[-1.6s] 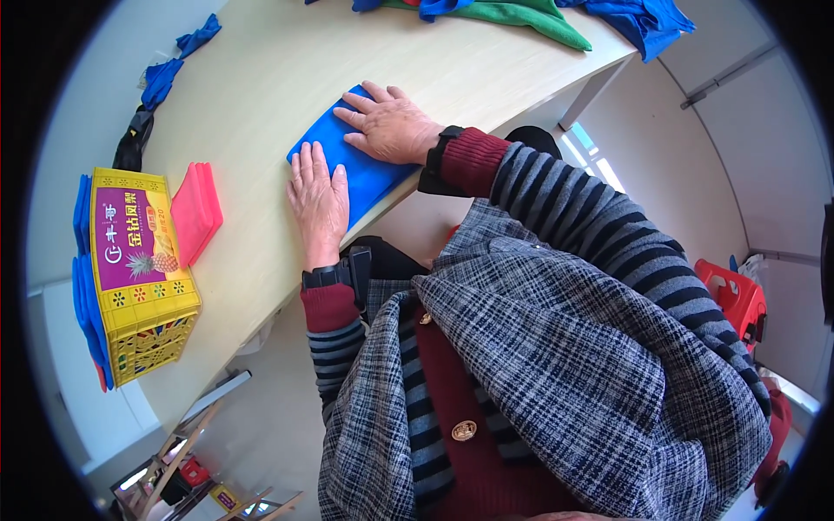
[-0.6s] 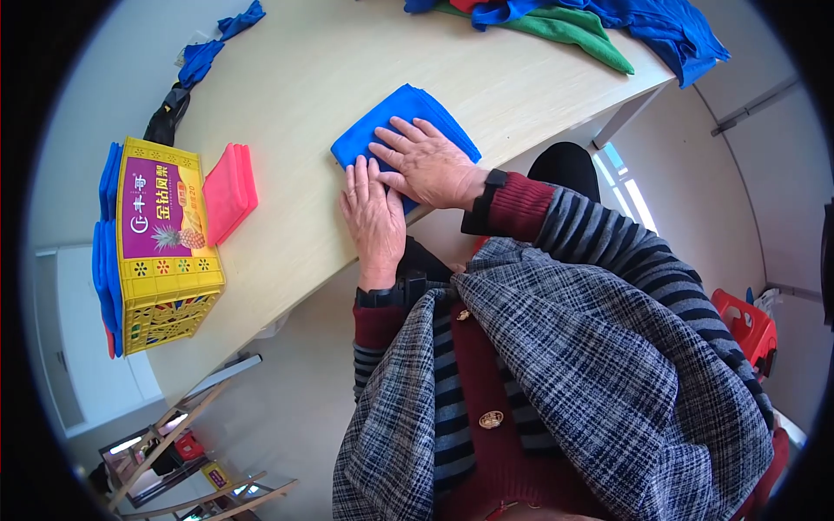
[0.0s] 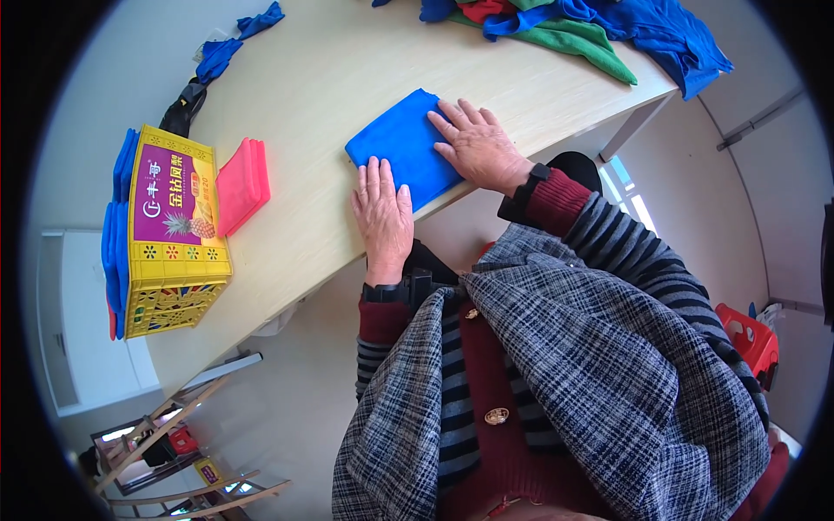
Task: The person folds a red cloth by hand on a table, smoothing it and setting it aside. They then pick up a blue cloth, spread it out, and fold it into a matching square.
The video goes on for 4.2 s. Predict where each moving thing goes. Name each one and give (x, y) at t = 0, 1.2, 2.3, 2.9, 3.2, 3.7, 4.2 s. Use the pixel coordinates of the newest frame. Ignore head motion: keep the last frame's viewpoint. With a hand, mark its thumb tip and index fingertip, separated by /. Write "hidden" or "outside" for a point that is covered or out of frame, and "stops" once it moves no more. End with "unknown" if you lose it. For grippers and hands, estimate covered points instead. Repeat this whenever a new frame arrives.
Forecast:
folded blue cloth: (409, 150) (411, 154) (402, 186) (427, 166) (430, 167) (422, 169) (407, 165)
left hand: (404, 186)/(382, 161) (391, 186)/(364, 166) (402, 229)/(416, 233) (391, 182)/(399, 174) (428, 165)/(411, 135) (427, 175)/(400, 143) (404, 174)/(379, 152)
right hand: (436, 145)/(434, 111) (432, 164)/(430, 125) (416, 182)/(410, 147) (417, 194)/(409, 151) (423, 178)/(421, 134) (426, 156)/(420, 120) (408, 180)/(396, 145)

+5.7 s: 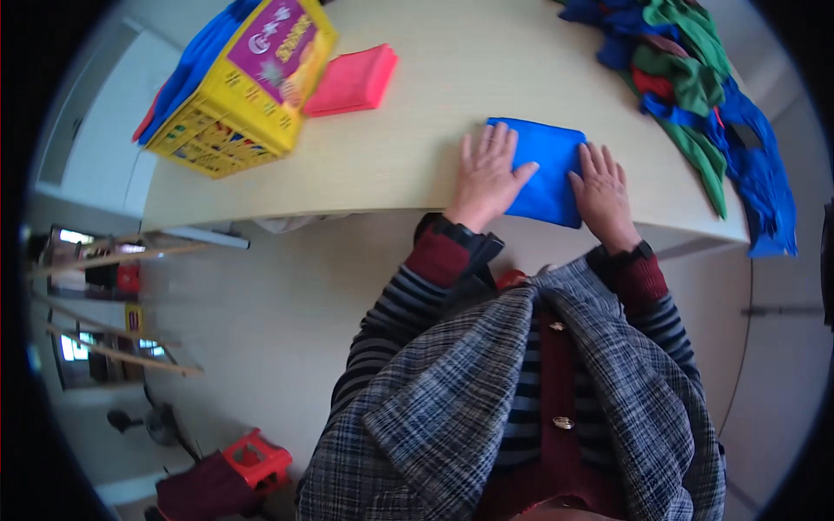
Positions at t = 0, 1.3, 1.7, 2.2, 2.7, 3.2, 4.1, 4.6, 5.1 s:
left hand: (533, 165)/(508, 130) (549, 179)/(525, 135) (551, 175)/(526, 133) (546, 175)/(526, 135) (538, 169)/(511, 130) (548, 175)/(528, 133) (532, 171)/(508, 130) (547, 172)/(528, 132) (534, 174)/(513, 133)
right hand: (576, 173)/(585, 145) (546, 166)/(565, 135) (545, 170)/(561, 139) (536, 167)/(557, 136) (551, 168)/(570, 140) (537, 167)/(553, 136) (564, 171)/(579, 141) (536, 166)/(546, 135) (545, 165)/(559, 136)

